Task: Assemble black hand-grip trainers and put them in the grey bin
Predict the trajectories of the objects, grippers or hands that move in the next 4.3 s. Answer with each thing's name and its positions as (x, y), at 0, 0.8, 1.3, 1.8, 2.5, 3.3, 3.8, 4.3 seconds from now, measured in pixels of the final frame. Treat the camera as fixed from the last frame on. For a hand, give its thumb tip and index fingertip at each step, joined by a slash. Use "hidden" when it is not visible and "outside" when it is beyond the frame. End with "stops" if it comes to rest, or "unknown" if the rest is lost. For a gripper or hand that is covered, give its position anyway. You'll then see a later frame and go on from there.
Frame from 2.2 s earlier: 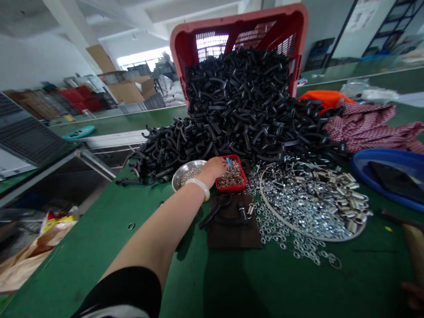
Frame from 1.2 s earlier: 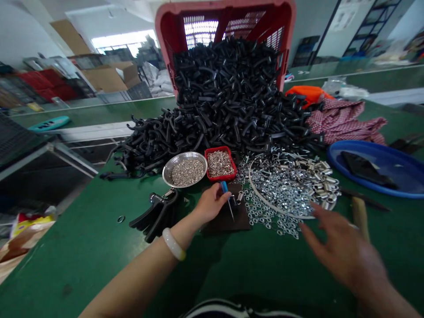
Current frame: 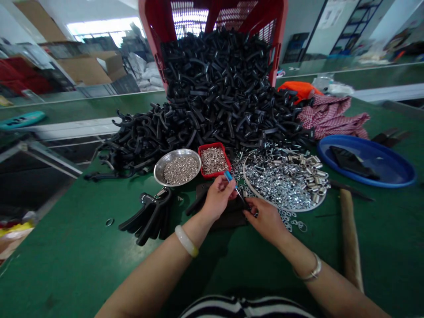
blue-handled awl: (232, 181) (237, 181) (239, 182) (244, 187) (240, 187) stops
left hand: (236, 181)/(233, 181) (240, 183)/(239, 178) (242, 187)/(243, 178) (246, 194)/(250, 189) (244, 193)/(247, 192) (242, 189)/(245, 186) stops
right hand: (247, 210)/(244, 200) (247, 210)/(243, 202) (245, 208)/(243, 201) (246, 208)/(242, 200) (340, 236)/(351, 228) unknown

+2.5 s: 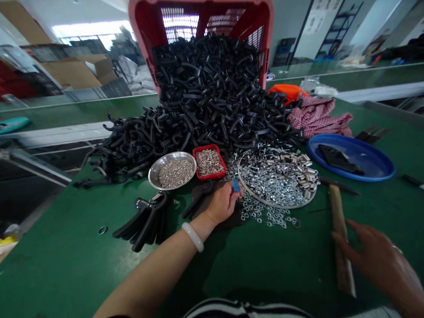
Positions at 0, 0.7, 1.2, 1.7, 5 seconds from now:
blue-handled awl: (236, 187) (235, 183) (235, 184) (236, 184) (217, 172)
wooden-handled hammer: (339, 228) (342, 225) (344, 224) (343, 224) (344, 205)

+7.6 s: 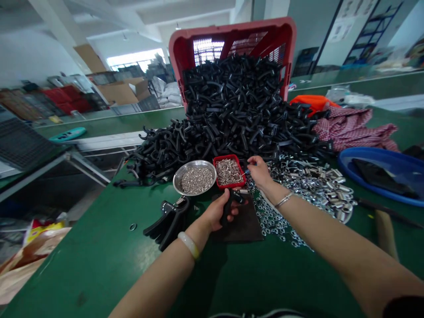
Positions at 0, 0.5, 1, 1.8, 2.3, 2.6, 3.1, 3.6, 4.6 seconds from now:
black grip handle with metal spring: (229, 202) (223, 207) (230, 205) (236, 213) (232, 211) (226, 203) (219, 205) (228, 205) (235, 205)
left hand: (229, 188)/(241, 190) (225, 189)/(230, 195) (239, 208)/(236, 191) (240, 226)/(239, 199) (242, 221)/(234, 195) (234, 212)/(224, 188) (218, 195)/(230, 199) (225, 197)/(233, 193) (237, 199)/(237, 204)
right hand: (249, 166)/(249, 161) (228, 194)/(230, 197) (254, 196)/(256, 200) (248, 196)/(246, 198) (254, 204)/(244, 200) (244, 207)/(236, 204) (240, 200)/(232, 185) (245, 207)/(238, 189) (248, 200)/(248, 212)

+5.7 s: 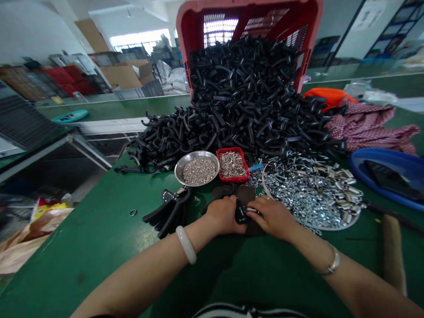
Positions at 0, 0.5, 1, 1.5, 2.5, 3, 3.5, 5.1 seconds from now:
wooden-handled hammer: (393, 252) (393, 252) (393, 252) (393, 252) (393, 252) (393, 252) (373, 229) (409, 257)
black grip handle with metal spring: (240, 214) (236, 219) (235, 215) (234, 214) (237, 211) (239, 208) (238, 207) (240, 202)
left hand: (246, 227)/(238, 207) (244, 230)/(236, 205) (242, 226)/(236, 201) (242, 226)/(234, 202) (244, 222)/(234, 201) (246, 220)/(238, 198) (246, 219)/(236, 198) (255, 215)/(238, 190)
right hand: (248, 213)/(247, 208) (238, 198)/(237, 199) (246, 196)/(243, 195) (242, 198)/(239, 196) (246, 205)/(236, 197) (395, 286)/(412, 258) (365, 287)/(369, 251) (330, 231)/(329, 217)

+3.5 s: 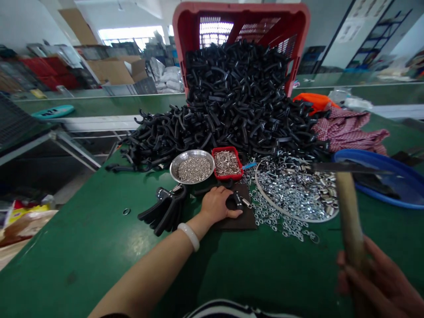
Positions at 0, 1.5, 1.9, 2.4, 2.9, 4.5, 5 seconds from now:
wooden-handled hammer: (350, 216) (378, 239) stops
black grip handle with metal spring: (233, 202) (235, 197) (253, 197) (250, 193) (237, 190) (243, 203) (241, 201)
black hooked grip handle: (204, 189) (204, 189) (226, 186) (231, 194) (226, 176) (229, 184) (228, 185)
left hand: (241, 213)/(231, 194) (250, 208)/(233, 185) (231, 194)/(228, 189) (226, 172)/(234, 180) (227, 170)/(231, 174) (235, 175)/(235, 187) (234, 179)/(234, 187)
right hand: (344, 268)/(347, 237) (316, 221)/(315, 209) (252, 185)/(254, 191) (250, 180)/(251, 186) (238, 174)/(241, 178) (240, 177)/(234, 191) unknown

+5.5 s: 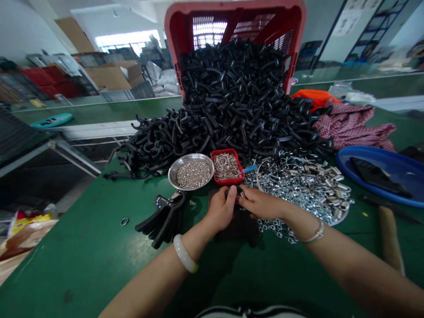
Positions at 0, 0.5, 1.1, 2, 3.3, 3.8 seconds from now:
black grip handle with metal spring: (240, 206) (234, 203) (229, 211) (225, 210) stops
left hand: (233, 185)/(236, 195) (243, 213)/(224, 181) (238, 224)/(227, 188) (221, 160)/(221, 158) (232, 170)/(232, 172) (229, 191)/(230, 192)
right hand: (231, 200)/(235, 200) (235, 185)/(233, 192) (232, 168)/(234, 170) (222, 160)/(223, 166) (235, 168)/(230, 166) (246, 190)/(242, 189)

